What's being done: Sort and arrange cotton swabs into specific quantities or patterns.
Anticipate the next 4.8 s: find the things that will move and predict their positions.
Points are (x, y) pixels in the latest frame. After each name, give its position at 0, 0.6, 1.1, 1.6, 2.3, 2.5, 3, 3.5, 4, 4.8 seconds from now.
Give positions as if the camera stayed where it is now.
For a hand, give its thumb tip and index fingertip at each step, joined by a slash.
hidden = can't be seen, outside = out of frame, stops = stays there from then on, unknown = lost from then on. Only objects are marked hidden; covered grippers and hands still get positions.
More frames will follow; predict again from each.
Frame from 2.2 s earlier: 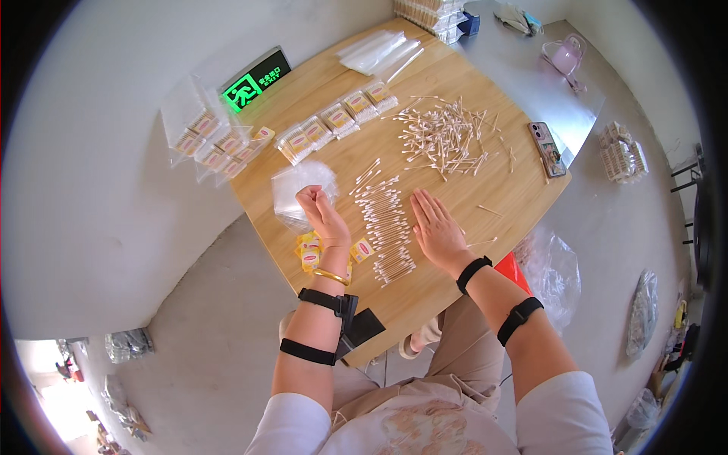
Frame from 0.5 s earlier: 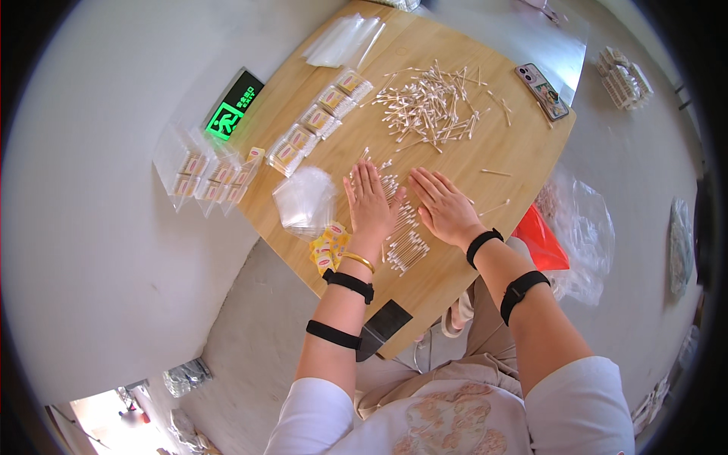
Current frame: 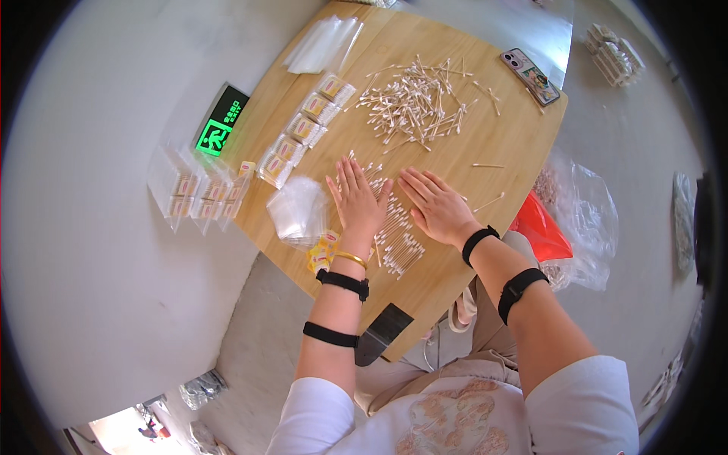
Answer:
double-tipped cotton swab: hidden hidden hidden hidden (365, 169) (365, 168) (348, 194) (315, 390) outside outside
left hand: (390, 182)/(351, 159) (370, 167)/(332, 149) (383, 188)/(358, 159) (387, 184)/(369, 161) (369, 170)/(366, 171) (369, 171)/(366, 171) (348, 191)/(343, 187) (304, 392)/(290, 373) outside outside

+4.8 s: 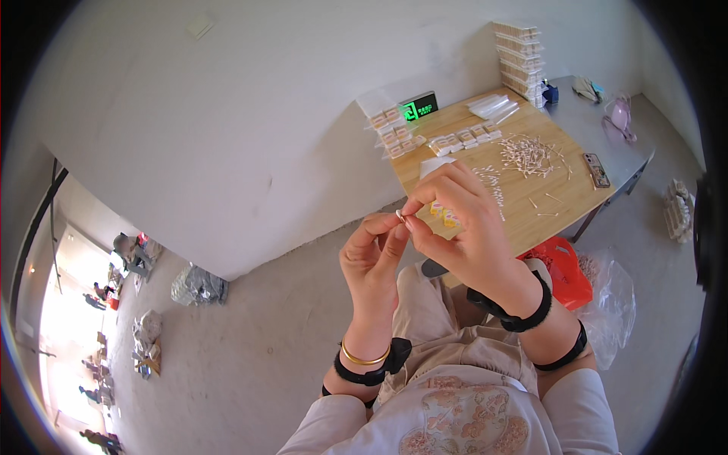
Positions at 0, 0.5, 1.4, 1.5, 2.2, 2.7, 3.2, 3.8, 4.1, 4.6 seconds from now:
double-tipped cotton swab: (402, 217) (383, 230) (360, 238) (363, 237) hidden hidden (496, 256) (491, 242) (488, 235) hidden
left hand: (399, 231)/(398, 219) (383, 236)/(378, 231) (362, 250)/(361, 239) (364, 251)/(363, 240) (382, 250)/(355, 219) (429, 272)/(418, 240) (464, 253)/(460, 241) (473, 218)/(469, 218) (477, 216)/(473, 218) (486, 236)/(485, 232)
right hand: (418, 221)/(420, 212) (397, 248)/(401, 240) (370, 241)/(373, 232) (372, 237)/(375, 231) (385, 242)/(383, 239) (434, 270)/(432, 263) (500, 254)/(500, 253) (498, 240)/(499, 240) (496, 234)/(499, 232) (542, 226)/(544, 218)

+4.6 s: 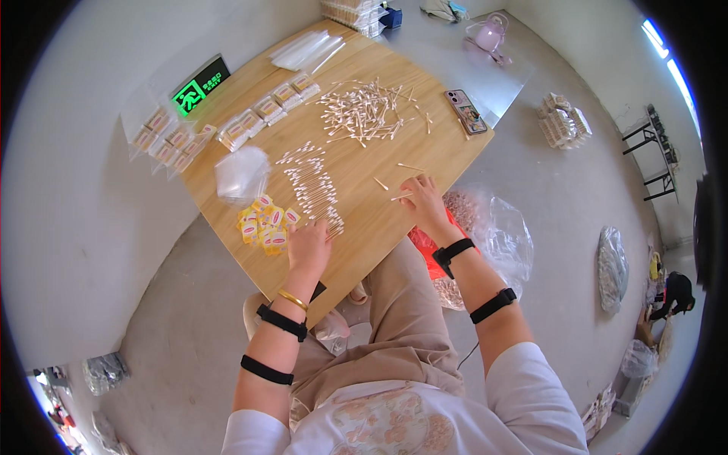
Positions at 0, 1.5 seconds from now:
left hand: (329, 238)/(325, 235) (336, 304)/(328, 299)
right hand: (402, 202)/(402, 192) (449, 216)/(446, 216)

